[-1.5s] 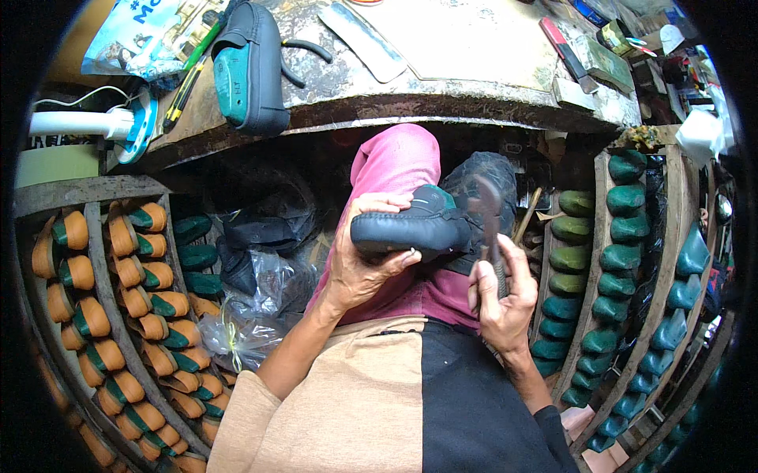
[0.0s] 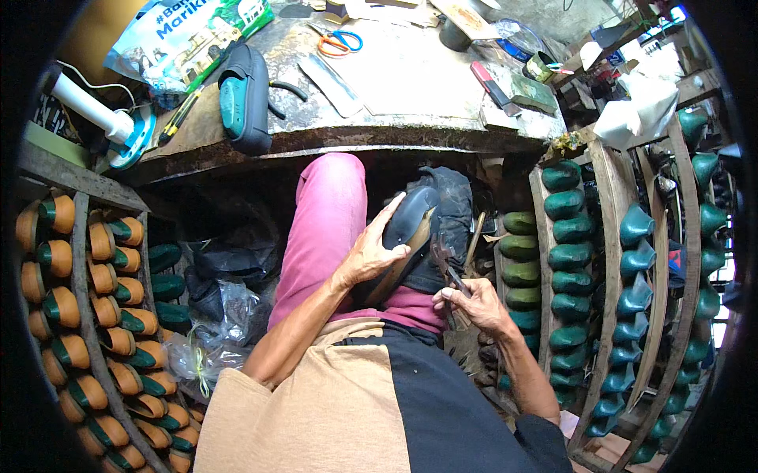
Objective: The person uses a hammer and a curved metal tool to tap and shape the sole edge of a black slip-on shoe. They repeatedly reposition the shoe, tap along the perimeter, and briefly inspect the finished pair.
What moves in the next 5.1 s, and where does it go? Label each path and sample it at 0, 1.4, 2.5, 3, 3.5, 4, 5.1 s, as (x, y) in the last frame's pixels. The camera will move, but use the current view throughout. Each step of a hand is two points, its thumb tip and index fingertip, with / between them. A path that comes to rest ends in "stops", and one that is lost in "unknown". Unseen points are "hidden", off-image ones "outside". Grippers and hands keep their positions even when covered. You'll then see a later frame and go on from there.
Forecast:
metal lasting pliers with hammer head: (450, 271) (440, 237) (428, 251) (443, 238) (442, 255) (438, 251) (436, 71)
left hand: (408, 251)/(401, 194) (417, 229)/(399, 190) (416, 218)/(401, 210) (419, 221)/(416, 215) (420, 222)/(422, 219) (424, 216)/(417, 209) (413, 197)/(398, 201)
right hand: (444, 292)/(440, 300) (441, 252)/(464, 258) (425, 262)/(433, 289) (447, 257)/(460, 274) (434, 271)/(450, 287) (437, 268)/(449, 291) (439, 85)/(446, 81)

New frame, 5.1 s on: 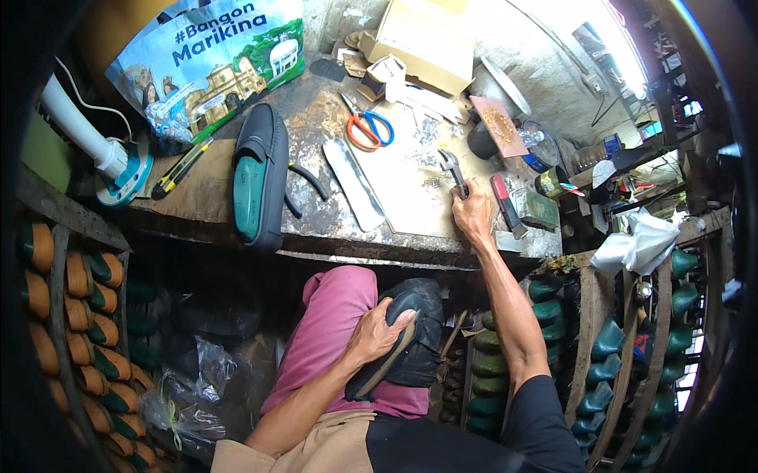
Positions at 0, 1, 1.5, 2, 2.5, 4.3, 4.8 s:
black slip-on shoe on a green last: (386, 348) (403, 352) (403, 352) (402, 348) (404, 352) stops
metal lasting pliers with hammer head: (456, 175) (474, 185) (445, 187) (456, 239) (457, 299) (456, 342) (457, 330)
left hand: (413, 313)/(394, 307) (433, 325)/(414, 323) (435, 325)/(415, 321) (435, 327)/(413, 316) (432, 328)/(415, 321) (434, 334)/(413, 323) (434, 335)/(411, 323)
right hand: (456, 191)/(463, 188) (463, 201)/(465, 202) (453, 202)/(457, 194) (445, 260)/(444, 264) (436, 314)/(437, 316) (454, 363)/(465, 322) (458, 362)/(461, 321)

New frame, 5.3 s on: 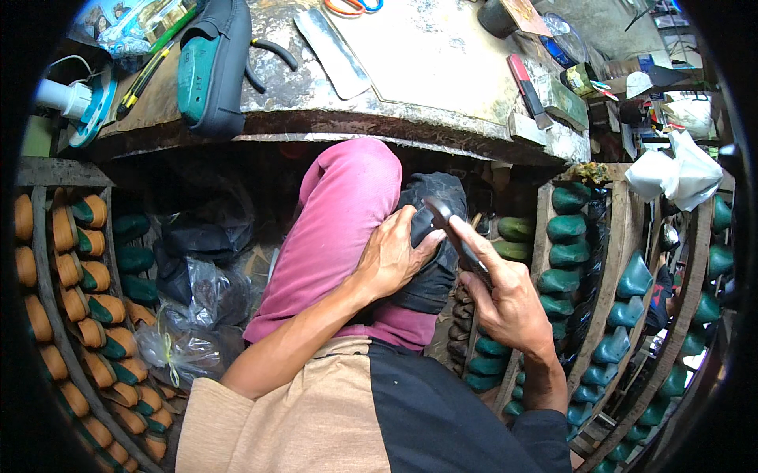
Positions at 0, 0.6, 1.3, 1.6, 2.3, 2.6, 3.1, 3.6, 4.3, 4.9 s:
black slip-on shoe on a green last: (405, 258) (392, 255) (393, 257) (394, 255) (393, 255) (388, 249) (390, 245) (389, 292) (381, 305) (390, 297)
metal lasting pliers with hammer head: (458, 242) (514, 230) (428, 186) (461, 71) (470, 237) (454, 221) (457, 272) (448, 263) stops
left hand: (441, 236)/(414, 219) (429, 220)/(401, 198) (428, 226)/(407, 213) (430, 221)/(403, 208) (449, 241)/(421, 221) (440, 232)/(409, 216) (407, 270)/(398, 226) (390, 341)/(408, 288) (383, 370)/(401, 318) (398, 366)/(408, 327)
right hand: (469, 277)/(457, 218) (476, 270)/(481, 248) (432, 204)/(440, 199) (454, 94)/(463, 89) (472, 260)/(485, 249) (460, 253)/(469, 248) (442, 279)/(438, 281) (432, 272)/(427, 276) stops

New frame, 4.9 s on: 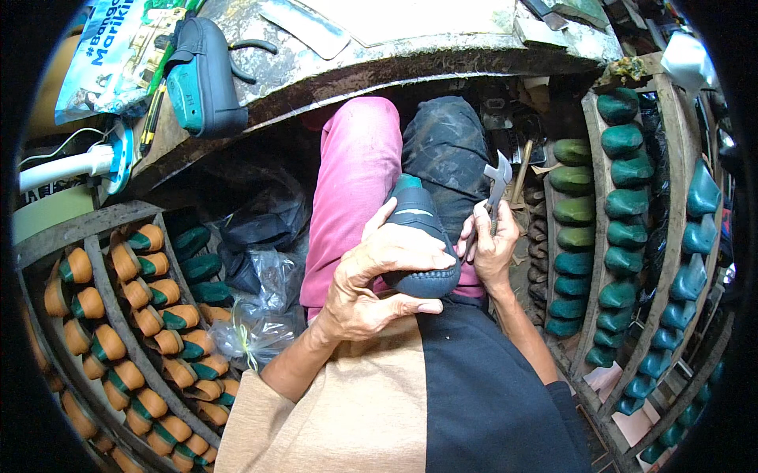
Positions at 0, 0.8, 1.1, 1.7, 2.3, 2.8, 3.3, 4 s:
black slip-on shoe on a green last: (418, 240) (427, 164) (419, 166) (441, 178) (436, 179) (425, 179) (426, 179) (428, 169)
metal lasting pliers with hammer head: (495, 193) (482, 214) (480, 220) (492, 177) (472, 193) (468, 199) (478, 188) outside
left hand: (439, 317)/(441, 271) (449, 147)/(411, 95) (435, 165)/(421, 102) (452, 183)/(444, 129) (446, 155)/(446, 139) (453, 161)/(451, 145) (447, 148)/(446, 144) (444, 132)/(449, 132)
right hand: (480, 207)/(478, 214) (482, 242)/(497, 230) (478, 244)/(494, 248) (491, 211)/(513, 214) (466, 217)/(486, 224) (458, 217)/(472, 222) (492, 215)/(508, 214) (444, 11)/(447, 3)

